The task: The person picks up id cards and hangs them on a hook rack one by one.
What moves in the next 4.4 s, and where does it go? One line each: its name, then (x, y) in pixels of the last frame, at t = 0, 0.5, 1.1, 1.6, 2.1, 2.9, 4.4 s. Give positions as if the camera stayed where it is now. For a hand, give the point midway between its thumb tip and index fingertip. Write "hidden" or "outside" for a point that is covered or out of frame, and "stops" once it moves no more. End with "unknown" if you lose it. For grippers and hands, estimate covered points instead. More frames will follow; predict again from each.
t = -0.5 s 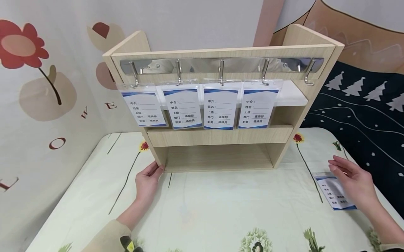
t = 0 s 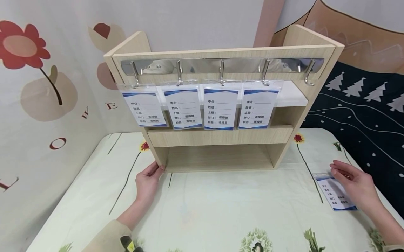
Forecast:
right hand: (328, 166) (329, 173) (329, 176) (327, 175) (327, 175) (327, 177) (325, 168)

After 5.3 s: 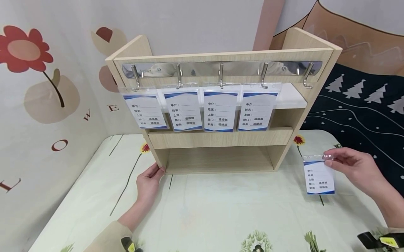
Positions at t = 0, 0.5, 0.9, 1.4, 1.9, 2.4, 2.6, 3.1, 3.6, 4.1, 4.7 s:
blue and white ID card in clear sleeve: (319, 175) (318, 166) (316, 159) (312, 146) (305, 133) (302, 121) (301, 117) (301, 112) (302, 115) (305, 117) (308, 118)
right hand: (321, 158) (322, 148) (323, 140) (320, 127) (317, 113) (319, 100) (321, 95) (321, 89) stops

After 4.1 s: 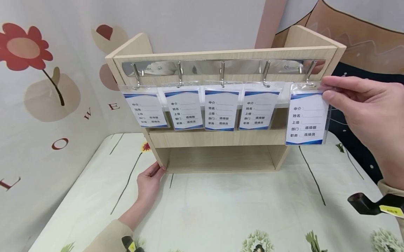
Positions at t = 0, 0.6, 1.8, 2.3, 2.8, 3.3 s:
blue and white ID card in clear sleeve: (307, 116) (310, 117) (306, 115) (299, 109) (298, 107) (297, 105)
right hand: (323, 85) (324, 85) (318, 86) (315, 84) (319, 84) (330, 93)

